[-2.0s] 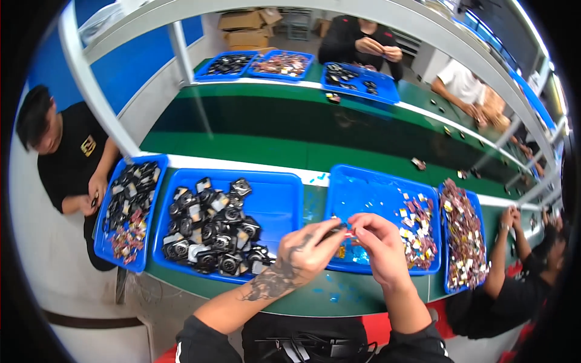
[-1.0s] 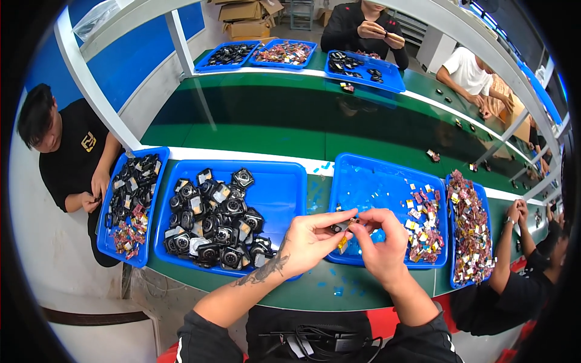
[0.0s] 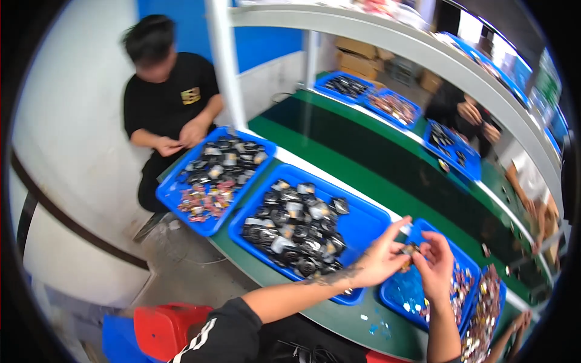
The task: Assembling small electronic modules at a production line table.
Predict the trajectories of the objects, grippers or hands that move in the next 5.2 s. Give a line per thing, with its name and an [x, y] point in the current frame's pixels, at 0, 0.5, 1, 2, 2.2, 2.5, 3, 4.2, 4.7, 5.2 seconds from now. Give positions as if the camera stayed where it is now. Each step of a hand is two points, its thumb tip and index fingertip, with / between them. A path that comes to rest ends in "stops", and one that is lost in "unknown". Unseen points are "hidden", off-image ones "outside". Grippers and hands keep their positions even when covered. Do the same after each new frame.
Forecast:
black module with red circuit board: [409, 250] [439, 210] [488, 235] stops
black module casing: hidden hidden hidden [400, 247] [400, 244] [397, 251] [400, 258] [397, 264] [412, 258] [412, 258]
red circuit board with battery: hidden hidden hidden hidden hidden hidden [411, 274] [398, 278] [410, 278] [401, 277]
left hand: [409, 257]/[410, 220] [322, 205]/[315, 194] [315, 204]/[307, 189] [403, 242]/[401, 237] [404, 245]/[402, 241] [400, 249]/[398, 238] [405, 278]/[408, 271] [396, 264]/[407, 257] [405, 261]/[410, 249] [402, 269]/[411, 250]
right hand: [415, 258]/[425, 237] [443, 212]/[446, 204] [444, 233]/[447, 222] [445, 306]/[449, 307] [457, 293]/[458, 294] [445, 290]/[445, 283] [415, 276]/[420, 276] [409, 284]/[410, 280] [424, 276]/[423, 276] [411, 268]/[414, 264]

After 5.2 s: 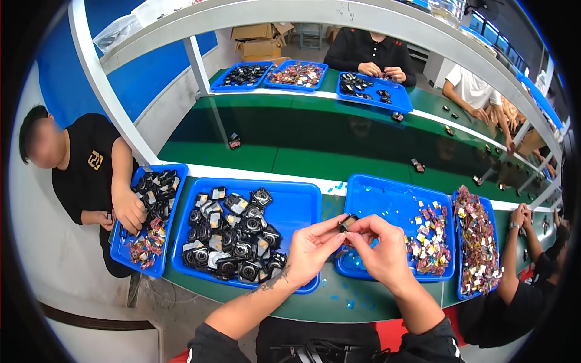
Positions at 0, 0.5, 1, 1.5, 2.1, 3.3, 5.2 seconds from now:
black module casing: [349, 223] [352, 227] [342, 222] [334, 218] [330, 216] [314, 217] [348, 228]
red circuit board with battery: [345, 247] [344, 250] [339, 240] [335, 237] [330, 237] [314, 239] [353, 224]
left hand: [343, 238]/[345, 214] [341, 240]/[346, 218] [332, 227]/[334, 209] [330, 226]/[320, 207] [333, 223]/[324, 216] [322, 221]/[312, 215] [344, 241]/[347, 226]
right hand: [352, 234]/[353, 229] [353, 234]/[359, 231] [353, 239]/[361, 228] [347, 242]/[343, 223] [347, 234]/[343, 216] [338, 234]/[332, 219] [354, 241]/[367, 226]

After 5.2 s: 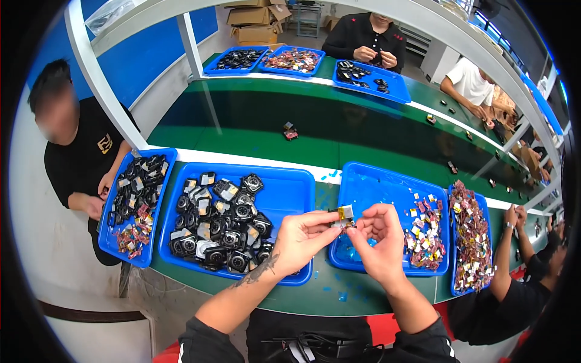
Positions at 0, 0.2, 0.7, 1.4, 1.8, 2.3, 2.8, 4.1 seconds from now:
black module casing: [342, 218] [336, 219] [333, 215] [346, 187] [361, 147] [416, 155] stops
red circuit board with battery: [347, 214] [346, 214] [343, 211] [346, 190] [361, 151] [415, 159] stops
black module casing: hidden hidden hidden hidden hidden [327, 188] [320, 195] [335, 217]
red circuit board with battery: hidden hidden hidden hidden [377, 229] [377, 229] [381, 223] [354, 230]
left hand: [337, 231]/[340, 216] [338, 233]/[339, 203] [337, 229]/[331, 198] [319, 210]/[310, 176] [258, 186]/[253, 168] [328, 185]/[332, 183] [324, 198]/[327, 180] [350, 227]/[354, 222]
right hand: [347, 232]/[361, 216] [348, 227]/[362, 214] [346, 228]/[359, 208] [355, 194]/[365, 170] [363, 151]/[374, 140] [394, 219]/[394, 216] [391, 236]/[391, 231] [375, 224]/[370, 214]

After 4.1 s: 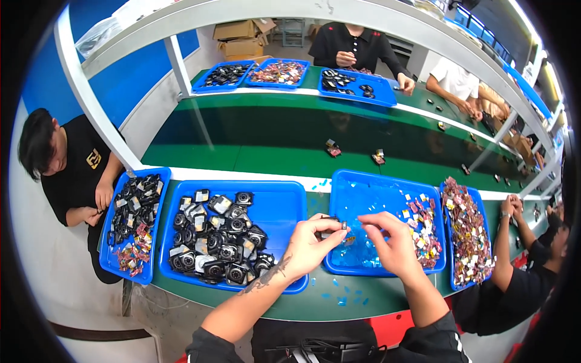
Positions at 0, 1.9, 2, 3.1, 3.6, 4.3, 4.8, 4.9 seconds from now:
black module casing: [329, 225] [332, 226] [333, 225] [358, 228] [349, 222] [357, 251] [350, 232] [350, 233]
red circuit board with battery: [348, 236] [335, 242] [337, 243] [350, 254] [355, 236] [349, 261] [351, 246] [353, 251]
left hand: [344, 233]/[347, 229] [332, 228]/[330, 222] [332, 228]/[333, 219] [339, 239]/[346, 221] [336, 237]/[342, 212] [348, 252]/[352, 247] [346, 248]/[352, 228] [345, 249]/[353, 228]
right hand: [369, 229]/[362, 219] [341, 236]/[343, 231] [342, 235]/[344, 230] [350, 231]/[361, 228] [357, 240]/[359, 233] [362, 253]/[363, 245] [361, 244]/[370, 227] [359, 244]/[368, 224]

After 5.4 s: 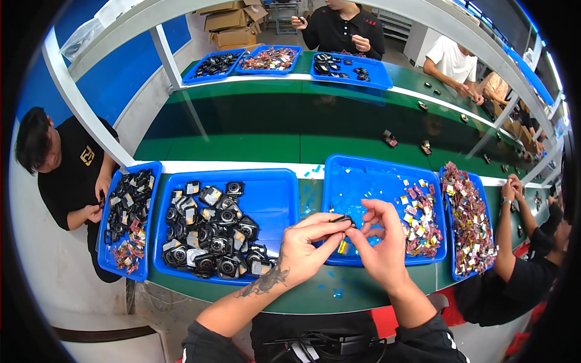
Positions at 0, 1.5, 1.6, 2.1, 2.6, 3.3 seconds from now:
black module casing: [342, 222] [381, 142] stops
red circuit board with battery: [344, 242] [386, 145] stops
black module casing: hidden [328, 205] [325, 205] [285, 204] [318, 201] [321, 218]
left hand: [340, 237]/[347, 221] [332, 209]/[332, 197] [329, 209]/[328, 199] [292, 202]/[288, 192] [338, 222]/[342, 211] [342, 233]/[342, 226]
right hand: [351, 230]/[363, 206] [398, 221]/[401, 215] [399, 222]/[401, 216] [405, 214]/[405, 205] [356, 223]/[357, 217] [360, 208]/[361, 206]

